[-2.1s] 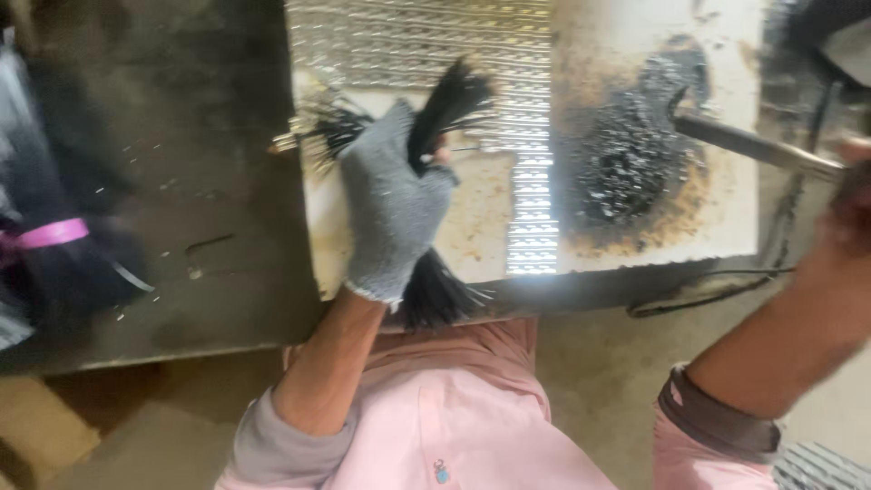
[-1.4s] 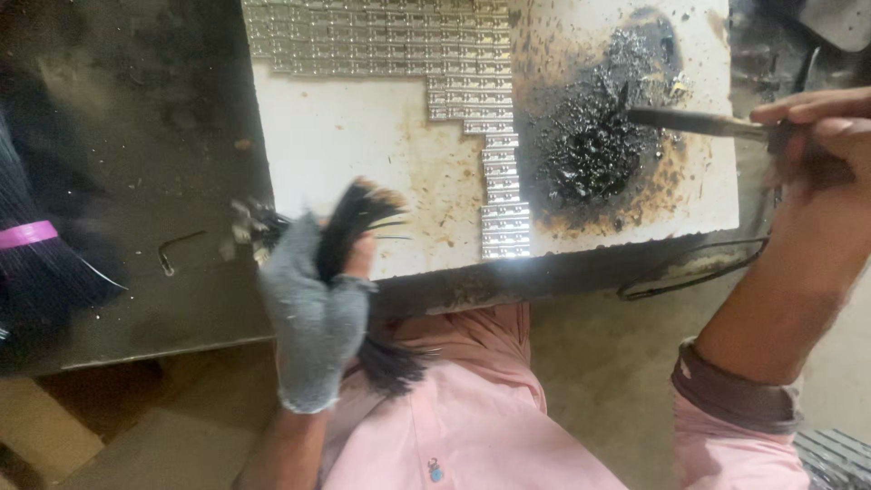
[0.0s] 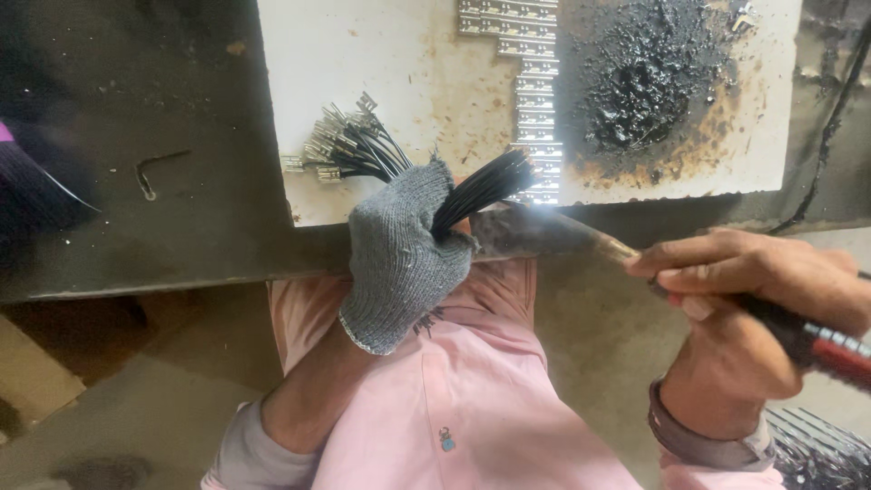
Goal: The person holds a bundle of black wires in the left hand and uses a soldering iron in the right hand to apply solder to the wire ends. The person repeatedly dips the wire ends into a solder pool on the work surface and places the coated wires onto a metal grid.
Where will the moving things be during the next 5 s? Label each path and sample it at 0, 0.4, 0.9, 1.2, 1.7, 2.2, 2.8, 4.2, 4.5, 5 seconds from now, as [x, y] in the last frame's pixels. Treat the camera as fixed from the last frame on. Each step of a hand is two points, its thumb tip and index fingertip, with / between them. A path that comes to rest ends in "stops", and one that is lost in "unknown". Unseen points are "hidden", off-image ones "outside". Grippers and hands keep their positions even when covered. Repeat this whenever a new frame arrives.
bundle of black wires: [449, 211] [447, 212] [207, 142] [320, 161] [416, 173] [416, 155] [419, 157] [415, 170] [437, 204] [469, 210]
soldering iron: [687, 286] [860, 192] [848, 106] [846, 101] [846, 102] [845, 135] [855, 96] [859, 82] [848, 122] [719, 268]
left hand: [456, 213]/[451, 202] [453, 209]/[450, 202] [262, 101]/[241, 75] [347, 132]/[340, 137] [449, 159]/[436, 164] [445, 147]/[448, 136] [453, 146]/[448, 136] [461, 151]/[437, 162] [471, 188]/[447, 201] [484, 215]/[470, 200]
right hand: [724, 284]/[718, 275] outside outside outside outside outside/[847, 109] outside outside outside [740, 247]/[753, 262]

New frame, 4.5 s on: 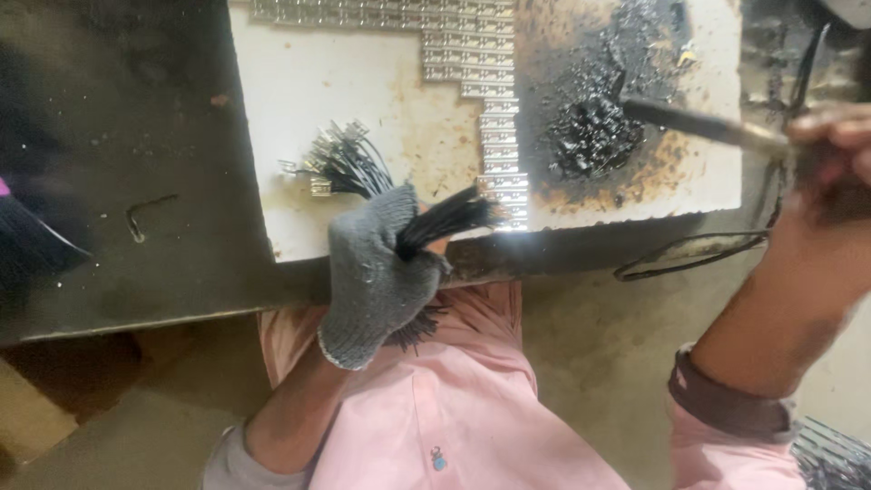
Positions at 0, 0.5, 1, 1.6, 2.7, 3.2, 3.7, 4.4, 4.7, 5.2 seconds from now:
bundle of black wires: [412, 237] [444, 241] [443, 240] [439, 241] [414, 237] [425, 238] [453, 243] [458, 243] [457, 240] [215, 161]
soldering iron: [789, 147] [675, 288] [656, 321] [803, 198] [730, 264] [712, 290] [689, 293] [672, 291] [818, 198] [781, 119]
left hand: [444, 221]/[421, 234] [459, 245]/[444, 232] [452, 242]/[440, 233] [447, 239]/[437, 238] [449, 224]/[446, 217] [461, 228]/[448, 228] [462, 245]/[454, 239] [469, 249]/[455, 235] [465, 237]/[456, 236] [257, 121]/[247, 113]
right hand: [834, 156]/[825, 168] [693, 268]/[703, 283] [646, 304]/[637, 295] [842, 216]/[824, 212] [760, 258]/[783, 262] [734, 270]/[763, 283] [710, 273]/[724, 288] [738, 306]/[727, 306] [866, 218]/[844, 216] [840, 130]/[815, 131]

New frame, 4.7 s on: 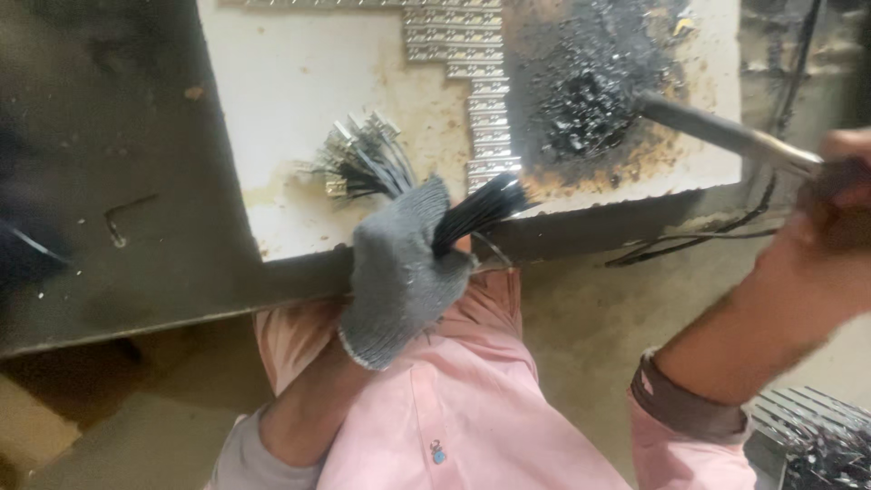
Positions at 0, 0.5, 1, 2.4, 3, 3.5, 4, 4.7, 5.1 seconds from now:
bundle of black wires: [448, 229] [182, 154] [393, 210] [420, 208] [384, 193] [385, 200] [388, 193] [350, 194] [233, 151]
soldering iron: [823, 170] [785, 88] [706, 235] [796, 179] [630, 229] [624, 276] [710, 199] [813, 123] [787, 96]
left hand: [456, 225]/[447, 224] [224, 108]/[214, 100] [431, 191]/[423, 186] [432, 207]/[419, 202] [410, 185]/[395, 180] [408, 195]/[395, 191] [407, 191]/[397, 188] [369, 179]/[363, 171] [258, 130]/[251, 120]
right hand: outside/[850, 188] [849, 96]/[822, 98] [751, 223]/[757, 228] outside/[837, 188] [660, 207]/[652, 236] [622, 257]/[614, 254] [746, 201]/[735, 206] outside/[848, 131] [855, 97]/[825, 104]

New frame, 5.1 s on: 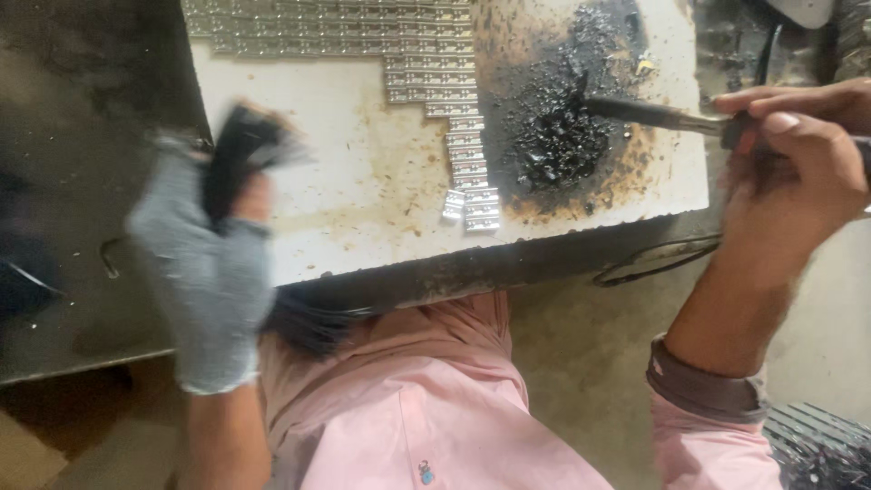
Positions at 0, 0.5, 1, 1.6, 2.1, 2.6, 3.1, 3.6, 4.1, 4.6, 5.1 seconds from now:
bundle of black wires: [227, 191] [376, 215] [386, 210] [387, 205] [186, 192] [366, 226] [392, 195] [395, 193] [394, 191] [155, 188] [363, 250]
soldering iron: [738, 131] [642, 261] [609, 252] [628, 240] [747, 126] [725, 194] [626, 237] [601, 245] [782, 166] [758, 120] [764, 112]
left hand: [251, 172]/[245, 162] [408, 199]/[404, 197] [408, 205]/[394, 203] [406, 209]/[394, 199] [254, 165]/[260, 150] [390, 211]/[380, 201] [411, 190]/[398, 186] [408, 191]/[399, 177] [402, 191]/[400, 185] [190, 164]/[182, 150] [381, 234]/[382, 226]
right hand: [795, 132]/[771, 138] [659, 242]/[681, 252] [623, 234]/[626, 244] [673, 240]/[660, 234] [809, 134]/[787, 135] [782, 188]/[764, 194] [619, 227]/[649, 219] [622, 218]/[621, 224] [802, 174]/[786, 178] [808, 108]/[786, 118] [821, 97]/[798, 111]

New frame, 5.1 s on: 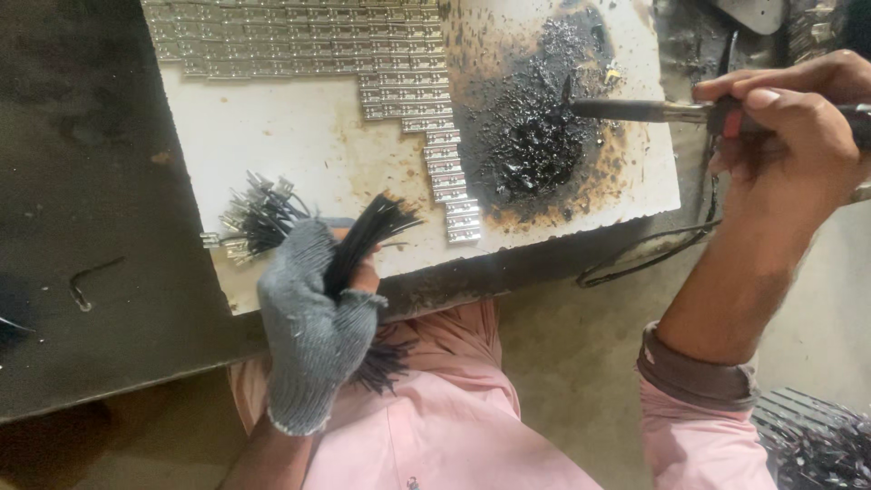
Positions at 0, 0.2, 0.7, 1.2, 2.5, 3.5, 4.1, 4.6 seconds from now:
bundle of black wires: [344, 265] [351, 256] [380, 249] [393, 248] [229, 245] [193, 225] [380, 229] [199, 214]
soldering iron: [724, 117] [723, 119] [691, 184] [585, 284] [716, 132] [676, 280] [635, 273] [643, 267]
left hand: [361, 249]/[362, 241] [379, 242]/[370, 243] [417, 239]/[384, 255] [419, 242]/[391, 248] [255, 233]/[249, 216] [216, 187]/[201, 195] [423, 211]/[400, 214] [217, 176]/[187, 187]
right hand: [774, 102]/[755, 115] [770, 107]/[754, 118] [730, 173]/[734, 175] [619, 254]/[630, 260] [764, 125]/[745, 137] [707, 259]/[718, 265] [692, 260]/[678, 283] [667, 245]/[694, 257]

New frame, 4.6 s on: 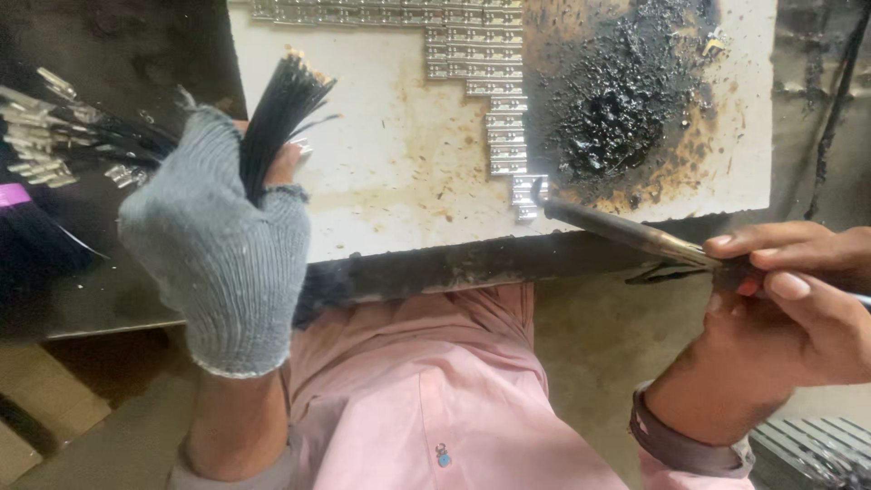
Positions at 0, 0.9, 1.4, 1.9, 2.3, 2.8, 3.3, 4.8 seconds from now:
bundle of black wires: [259, 163] [427, 166] [449, 161] [451, 156] [447, 159] [434, 161] [333, 200] [322, 153]
soldering iron: [735, 269] [714, 248] [679, 220] [675, 226] outside outside outside outside
left hand: [278, 126]/[250, 135] [473, 153]/[445, 160] [478, 152]/[449, 158] [468, 160]/[447, 158] [468, 163]/[450, 157] [470, 160]/[443, 163] [383, 184]/[373, 174] [350, 148]/[350, 131]
right hand: [754, 247]/[788, 264] [735, 232]/[762, 239] [672, 224]/[707, 216] [698, 229]/[688, 218] outside outside [518, 261]/[467, 260] outside

